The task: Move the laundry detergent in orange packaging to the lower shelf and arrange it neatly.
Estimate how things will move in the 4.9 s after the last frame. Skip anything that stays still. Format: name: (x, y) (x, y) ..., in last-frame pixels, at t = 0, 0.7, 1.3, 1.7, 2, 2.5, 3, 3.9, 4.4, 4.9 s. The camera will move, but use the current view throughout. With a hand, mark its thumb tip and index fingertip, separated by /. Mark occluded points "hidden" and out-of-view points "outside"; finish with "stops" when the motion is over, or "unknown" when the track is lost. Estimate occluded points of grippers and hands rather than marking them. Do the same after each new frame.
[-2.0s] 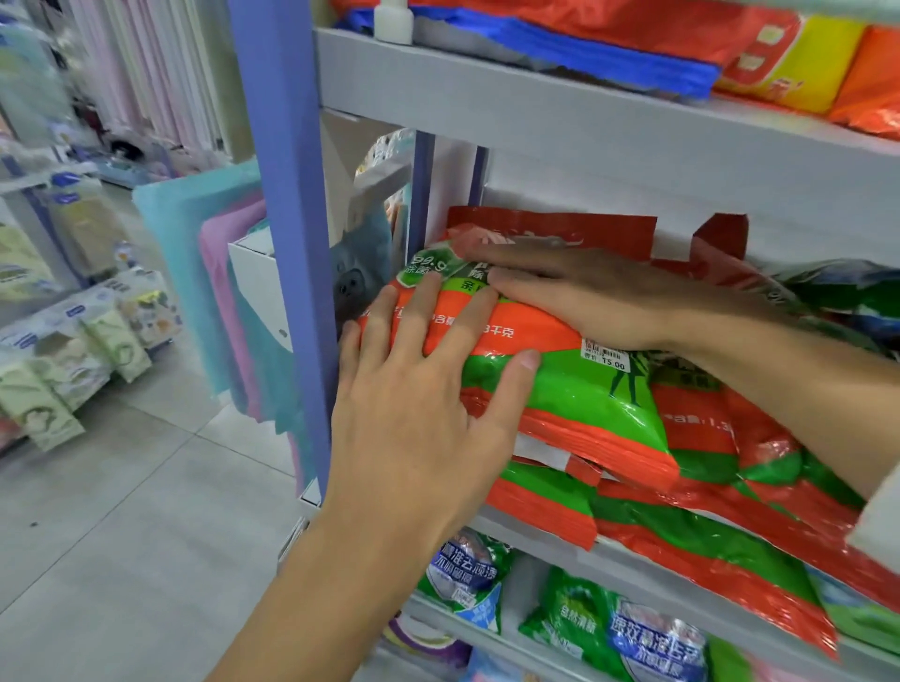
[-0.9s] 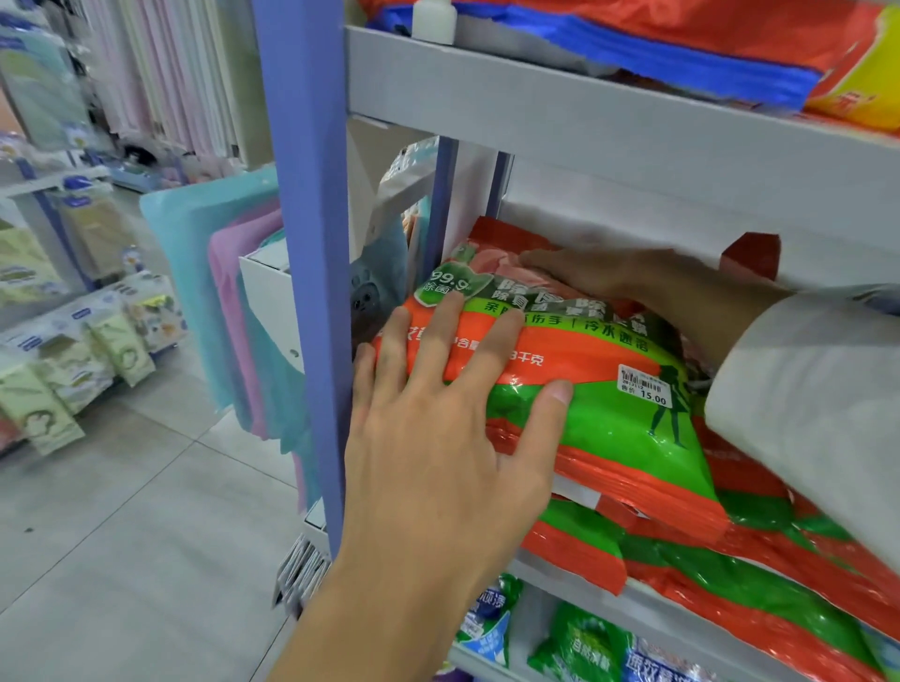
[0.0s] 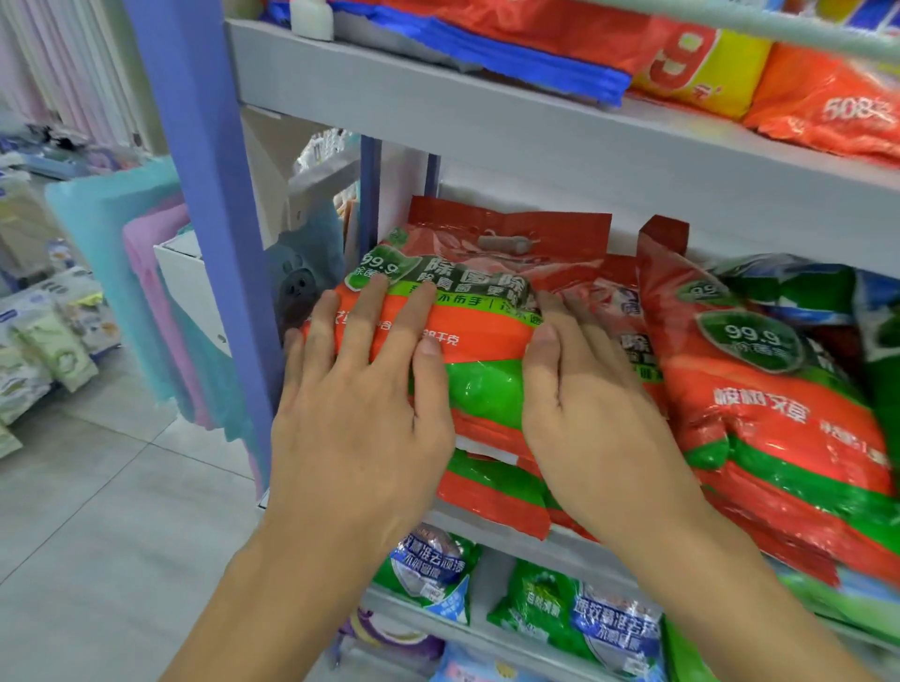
green and white Ariel detergent bag: (883, 345) (883, 345) (883, 345) (883, 345) (883, 345) (883, 345) (807, 429) outside hidden hidden
left hand: (423, 342)/(422, 273) (468, 385)/(420, 292) (529, 550)/(467, 441) outside/(744, 650) outside outside outside unknown
right hand: (546, 337)/(541, 293) (530, 448)/(561, 365) (694, 618)/(689, 487) outside outside outside outside unknown

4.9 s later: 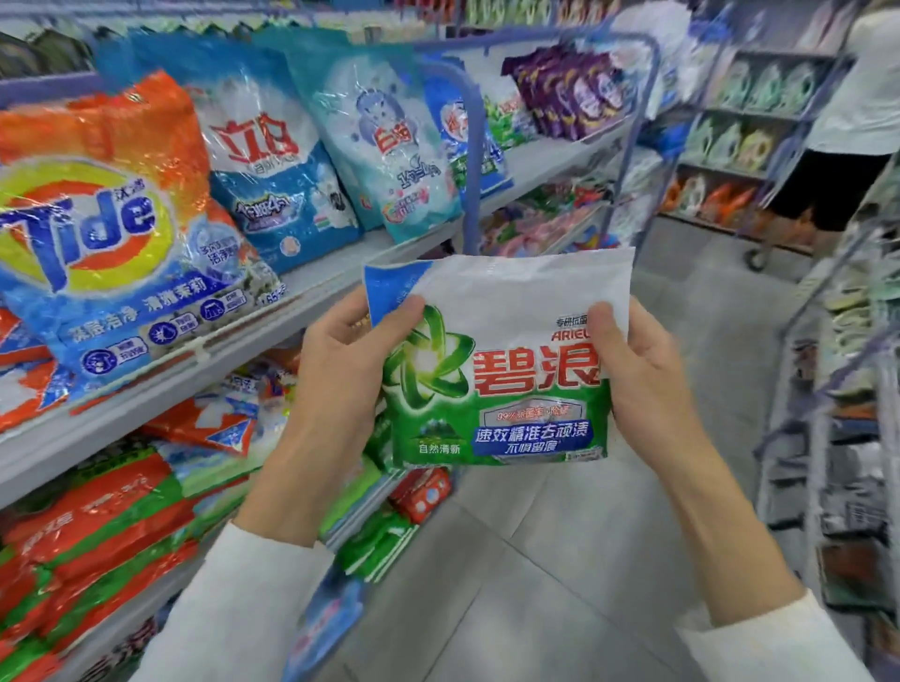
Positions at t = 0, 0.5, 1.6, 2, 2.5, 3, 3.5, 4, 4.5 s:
green and white Ariel detergent bag: (498, 360) (645, 296) (664, 133) (645, 126) (594, 111) (539, 105) (522, 114) stops
left hand: (427, 303)/(434, 289) (601, 221)/(599, 227) (649, 170)/(644, 158) (641, 154)/(630, 151) (604, 121)/(584, 128) (541, 122)/(532, 118) (530, 140)/(501, 136) (526, 143)/(508, 136) (526, 141)/(510, 139)
right hand: (597, 305)/(569, 306) (732, 243)/(707, 246) (681, 165)/(677, 156) (666, 145)/(659, 139) (608, 130)/(601, 123) (553, 125)/(546, 113) (538, 124)/(536, 116) (541, 141)/(541, 123) (544, 136)/(542, 124)

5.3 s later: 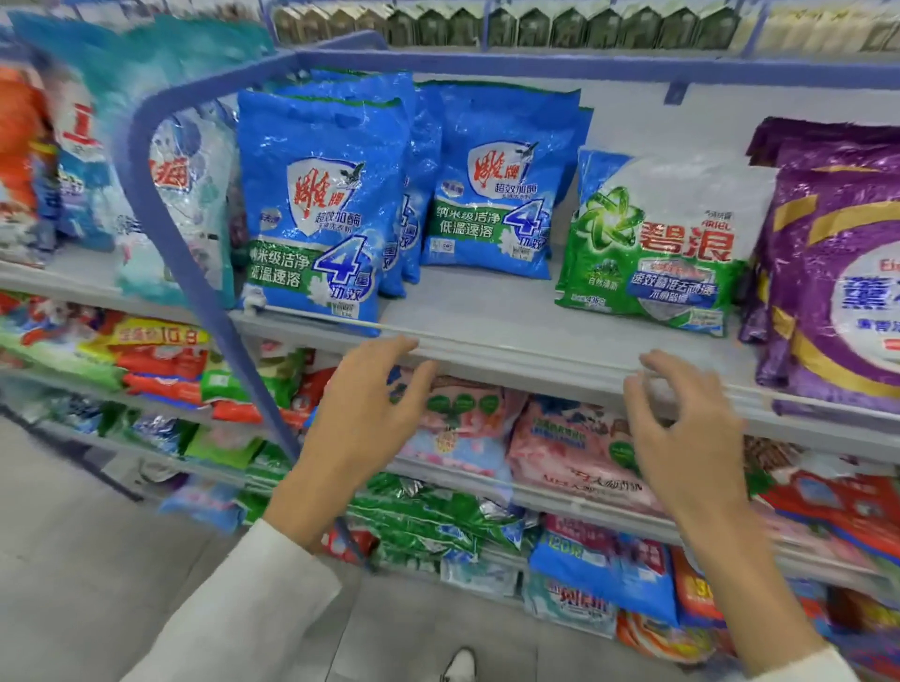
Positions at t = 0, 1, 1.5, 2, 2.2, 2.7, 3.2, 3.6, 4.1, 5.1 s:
blue Diao detergent bag: (318, 211) (311, 211) (319, 193) (481, 169) (492, 170) (481, 189) (475, 181) (469, 177) (442, 173) (349, 221)
left hand: (430, 368)/(417, 341) (296, 264)/(261, 234) (292, 246)/(241, 204) (440, 220)/(428, 211) (453, 212)/(440, 196) (424, 183)/(437, 194) (426, 192)/(434, 197) (444, 272)/(433, 223) (432, 284)/(416, 229) (128, 503)/(134, 438)
right hand: (629, 384)/(636, 361) (300, 285)/(353, 273) (345, 281)/(369, 247) (510, 260)/(530, 223) (519, 241)/(524, 215) (523, 210)/(526, 205) (519, 230)/(524, 233) (505, 273)/(526, 259) (503, 266)/(522, 266) (284, 506)/(353, 455)

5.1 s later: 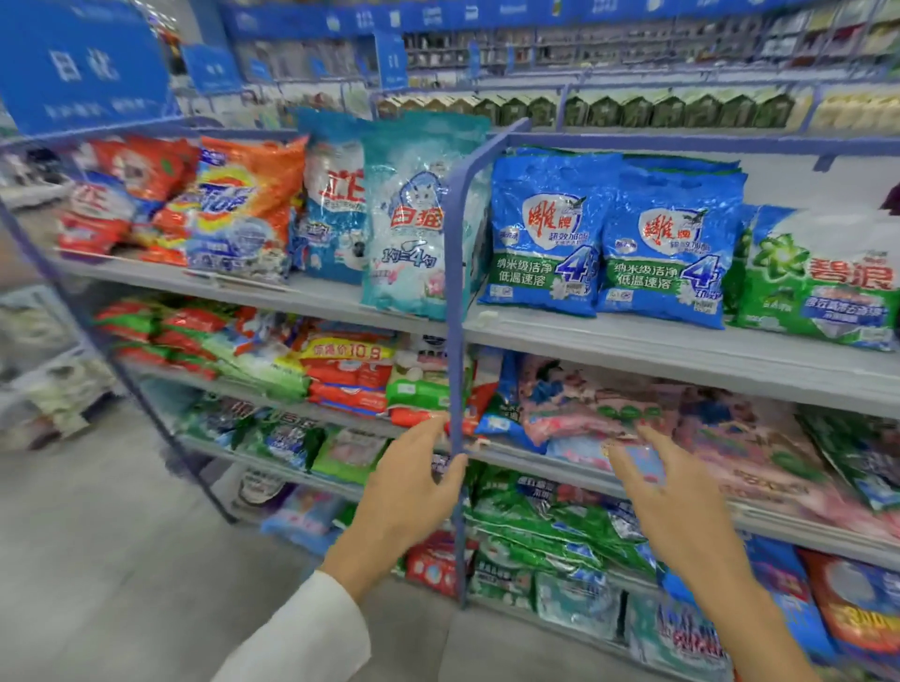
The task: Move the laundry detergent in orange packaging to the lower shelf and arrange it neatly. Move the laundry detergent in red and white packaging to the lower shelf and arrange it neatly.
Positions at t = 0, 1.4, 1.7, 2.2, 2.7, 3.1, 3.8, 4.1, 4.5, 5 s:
red and white Liby detergent bag: (96, 214) (96, 214) (96, 214) (96, 214) (96, 214) (95, 209) (76, 188) (67, 231) (69, 246) (92, 299)
left hand: (466, 451)/(447, 408) (127, 386)/(132, 365) (119, 336)/(118, 318) (84, 315)/(83, 304) (36, 254)/(34, 244) (79, 223)/(69, 214) (33, 182)/(62, 195) (44, 205)/(76, 213) (17, 206)/(47, 210) (8, 240)/(42, 248)
right hand: (611, 450)/(632, 423) (238, 373)/(279, 359) (208, 313)/(239, 305) (164, 284)/(188, 280) (81, 239)/(108, 235) (75, 223)/(86, 230) (58, 186)/(73, 178) (13, 222)/(56, 219) (56, 211)/(79, 212) (96, 245)/(110, 260)

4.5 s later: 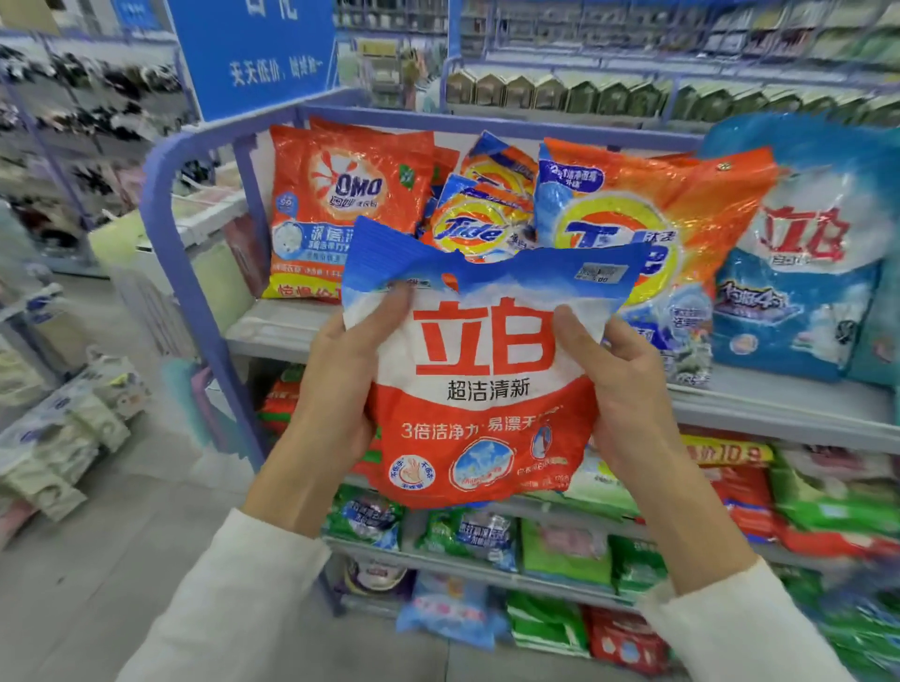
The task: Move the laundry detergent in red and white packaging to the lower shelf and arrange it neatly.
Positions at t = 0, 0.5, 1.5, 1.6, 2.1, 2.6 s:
red and white Liby detergent bag: (481, 366) (752, 535) (777, 613) (763, 635) (759, 662) (685, 611)
left hand: (412, 297)/(418, 291) (645, 437)/(649, 430) outside/(708, 633) outside/(699, 652) outside outside/(656, 628)
right hand: (557, 320)/(550, 310) outside/(845, 460) outside outside outside outside/(748, 680)

